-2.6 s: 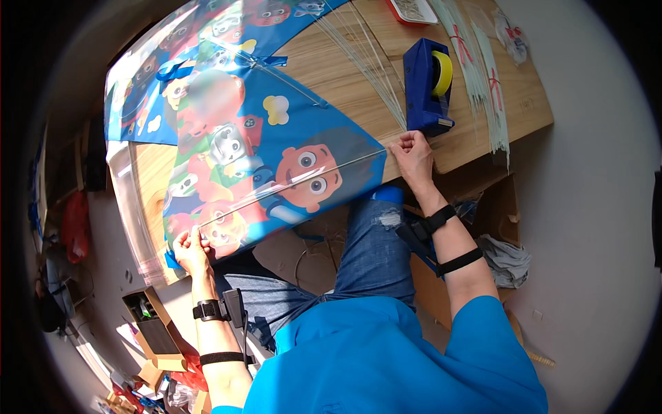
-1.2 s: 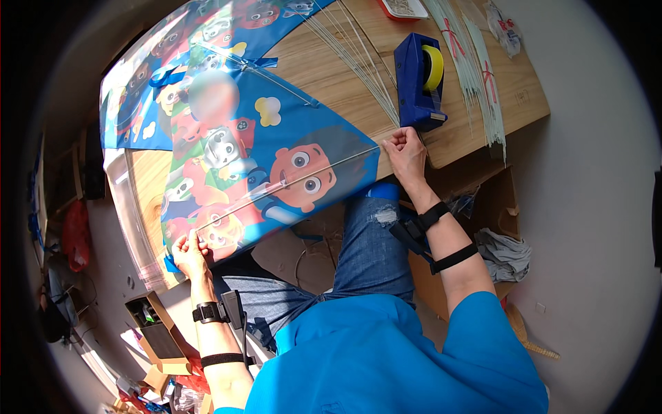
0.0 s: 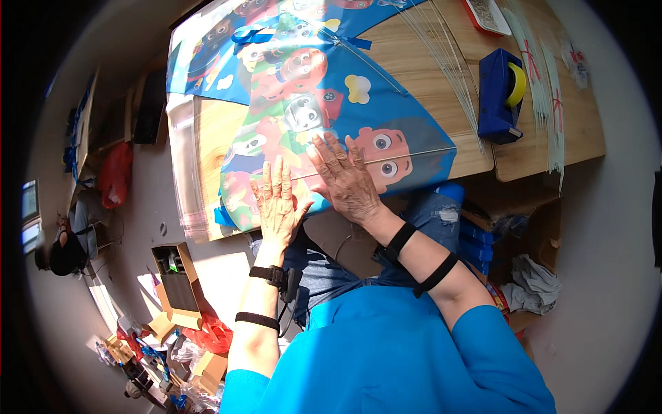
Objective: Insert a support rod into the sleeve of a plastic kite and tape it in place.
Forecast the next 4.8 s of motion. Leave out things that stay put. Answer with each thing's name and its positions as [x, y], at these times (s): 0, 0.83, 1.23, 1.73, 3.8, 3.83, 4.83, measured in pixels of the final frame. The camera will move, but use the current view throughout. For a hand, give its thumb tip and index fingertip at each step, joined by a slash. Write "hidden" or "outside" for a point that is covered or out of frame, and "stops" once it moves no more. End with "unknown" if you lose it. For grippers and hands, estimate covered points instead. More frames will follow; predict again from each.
blue cartoon-print plastic kite: [321, 140] [326, 135] [326, 136] [326, 132] [389, 145] [390, 145] [406, 143]
thin white support rod: [362, 164] [350, 167] [349, 166] [345, 166] [399, 166] [400, 165] [411, 165]
right hand: [314, 188]/[310, 151] [341, 201]/[350, 151] [373, 190]/[392, 141] [413, 180]/[440, 138] [456, 161]/[452, 161] [456, 162]/[453, 161] [472, 160]/[480, 154]

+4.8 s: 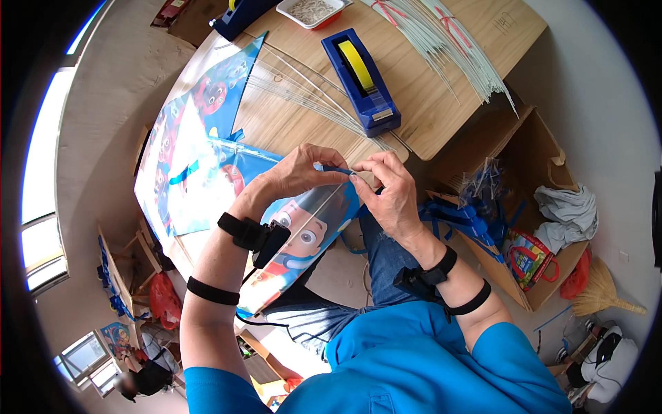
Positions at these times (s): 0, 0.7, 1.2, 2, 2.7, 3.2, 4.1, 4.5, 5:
blue cartoon-print plastic kite: [281, 217] [281, 217] [278, 217] [287, 208] [277, 220] [271, 233] [272, 231] stops
thin white support rod: [297, 230] [297, 230] [296, 231] [330, 207] [303, 229] [296, 241] stops
small piece of clear tape: hidden hidden hidden [387, 119] [378, 140] [362, 161] [355, 166] [353, 166] [348, 171]
left hand: [347, 180]/[346, 175] [348, 181]/[347, 174] [349, 180]/[344, 177] [376, 166]/[375, 159] [359, 167]/[355, 158] [354, 175]/[358, 160] [351, 174]/[350, 169] [347, 177]/[348, 157] [341, 174]/[344, 149]
right hand: [355, 180]/[360, 169] [355, 179]/[359, 170] [377, 145]/[380, 147] [387, 114]/[391, 126] [405, 165]/[385, 142] [396, 185]/[371, 164] [406, 168]/[390, 153] [354, 159]/[356, 166] [352, 174]/[356, 173]

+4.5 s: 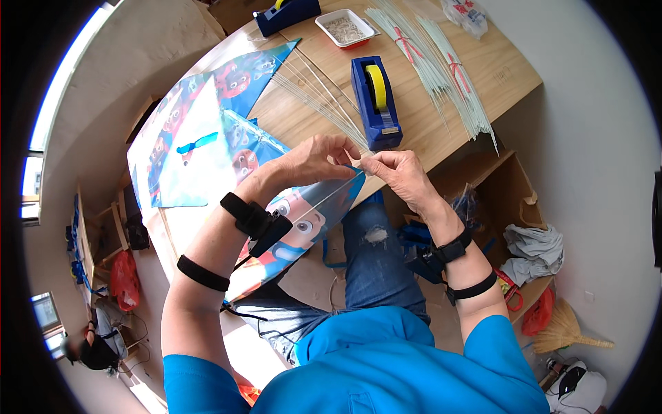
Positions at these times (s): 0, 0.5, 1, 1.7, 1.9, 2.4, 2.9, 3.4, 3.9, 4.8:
blue cartoon-print plastic kite: [277, 209] [278, 210] [259, 216] [199, 308] [167, 310] [219, 366] outside [221, 210] [242, 230] [259, 241]
thin white support rod: [295, 221] [294, 221] [280, 235] [152, 270] [105, 258] [224, 370] outside [222, 281] [244, 215] [269, 242]
left hand: [353, 175]/[355, 160] [349, 171]/[353, 153] [270, 255]/[246, 231] [339, 325]/[263, 322] [221, 320]/[152, 316] [121, 315]/[65, 277] [139, 349]/[136, 312] [199, 336]/[171, 302] [176, 278]/[178, 263] [207, 275]/[190, 269]
right hand: [364, 160]/[361, 168] [357, 174]/[359, 174] [372, 170]/[371, 174] unknown

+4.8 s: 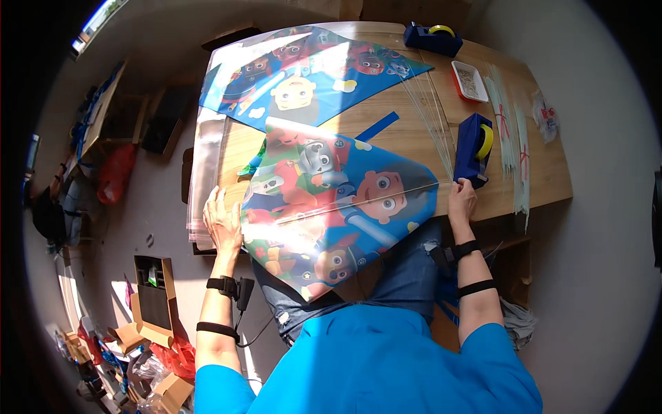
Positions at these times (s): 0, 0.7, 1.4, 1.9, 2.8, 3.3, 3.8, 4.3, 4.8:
blue cartoon-print plastic kite: [326, 202] [333, 202] [333, 207] [328, 201] [326, 207] [323, 211] [328, 219] [398, 182] [409, 201]
left hand: [245, 206]/[229, 190] [323, 240]/[310, 205] [324, 240]/[312, 204] [330, 243]/[318, 206] [287, 225]/[253, 205] [264, 226]/[253, 223] [247, 205]/[237, 176] [307, 198]/[307, 180] [372, 216]/[366, 199]
right hand: [450, 182]/[450, 179] [316, 243]/[315, 206] [392, 219]/[402, 183] [338, 241]/[341, 204] [343, 241]/[343, 213] [321, 260]/[323, 235] [355, 223]/[355, 216] [569, 194]/[558, 165] [553, 206]/[536, 191]

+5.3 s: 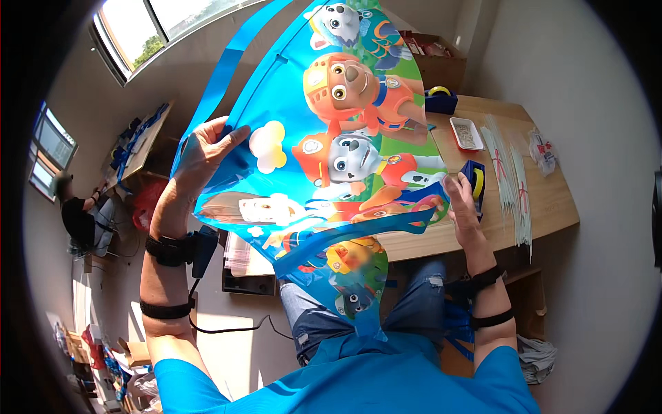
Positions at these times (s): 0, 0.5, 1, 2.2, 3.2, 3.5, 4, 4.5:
blue cartoon-print plastic kite: [321, 176] [261, 149] [251, 146] [388, 242] [365, 239] [367, 244] [354, 252] [348, 253]
left hand: [248, 130]/[250, 132] [221, 42]/[211, 42] [201, 57]/[207, 69] [277, 280]/[271, 260] [257, 248]/[260, 247] [258, 243]/[254, 240] [248, 257]/[246, 247] [262, 268]/[246, 249]
right hand: [453, 182]/[456, 177] [328, 218]/[376, 197] [337, 189]/[375, 172] [481, 196]/[473, 191] [488, 198]/[486, 193] [473, 193]/[477, 184] [379, 259]/[378, 236] [388, 243]/[389, 227]

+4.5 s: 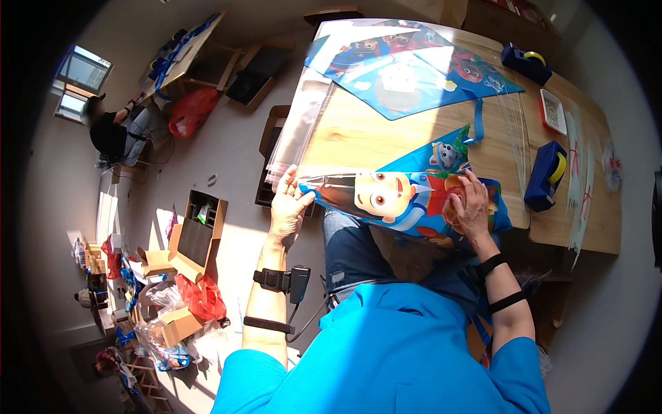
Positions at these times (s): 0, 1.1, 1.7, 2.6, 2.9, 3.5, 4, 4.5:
blue cartoon-print plastic kite: [416, 197] [422, 191] [401, 179] [468, 59] [438, 153] [426, 169] [421, 172] [418, 143]
left hand: [312, 193]/[296, 166] [279, 173]/[282, 173] [241, 171]/[243, 161] [281, 79]/[284, 69] [326, 185]/[326, 165] [332, 196]/[326, 179] [370, 236]/[380, 211] [375, 229]/[387, 207]
right hand: [457, 197]/[463, 180] [525, 200]/[528, 197] [493, 182]/[497, 177] [569, 135]/[573, 125] [507, 216]/[519, 194] [478, 163]/[489, 158] [471, 147]/[479, 148] [471, 107]/[478, 108]

